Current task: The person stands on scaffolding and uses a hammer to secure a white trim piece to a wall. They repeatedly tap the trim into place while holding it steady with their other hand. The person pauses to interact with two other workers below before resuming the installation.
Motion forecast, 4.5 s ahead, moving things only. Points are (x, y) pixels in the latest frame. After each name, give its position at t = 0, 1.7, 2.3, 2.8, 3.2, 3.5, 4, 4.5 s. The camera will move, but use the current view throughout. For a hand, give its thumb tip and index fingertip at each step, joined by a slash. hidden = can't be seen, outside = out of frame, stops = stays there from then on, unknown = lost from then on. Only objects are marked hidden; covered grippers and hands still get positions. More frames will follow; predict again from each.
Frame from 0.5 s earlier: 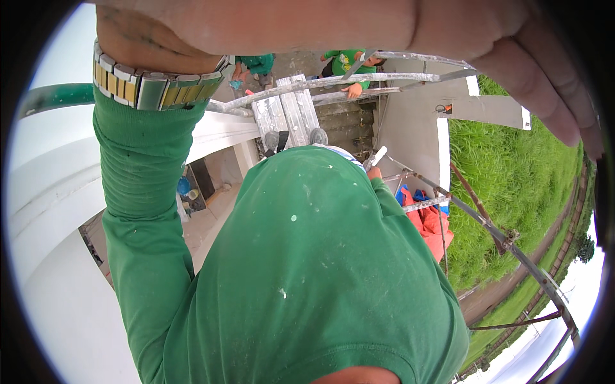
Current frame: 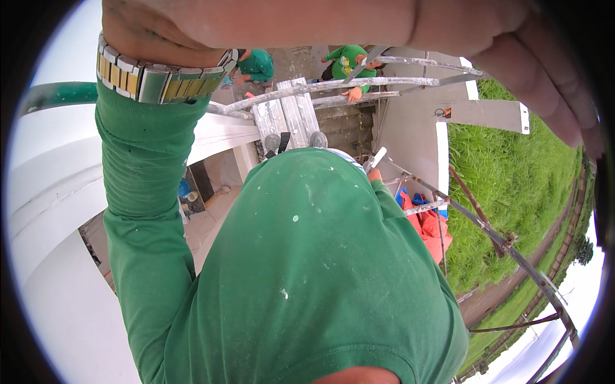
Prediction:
hammer and white plastic pipe bunch: (374, 161) (360, 198) (364, 224) (367, 207) (345, 234) (347, 234) (347, 230) (327, 230)
left hand: outside (502, 136)/(488, 122) (240, 144)/(235, 153) (289, 176)/(287, 163) (323, 226)/(328, 199) (300, 206)/(299, 182) (252, 172)/(243, 156) (148, 94)/(122, 97)
right hand: (366, 171)/(366, 171) (356, 202)/(355, 198) (356, 221)/(357, 219) (360, 211)/(359, 208) (341, 243)/(339, 237) (343, 246)/(342, 240) (343, 239)/(339, 236) (324, 238)/(321, 237)

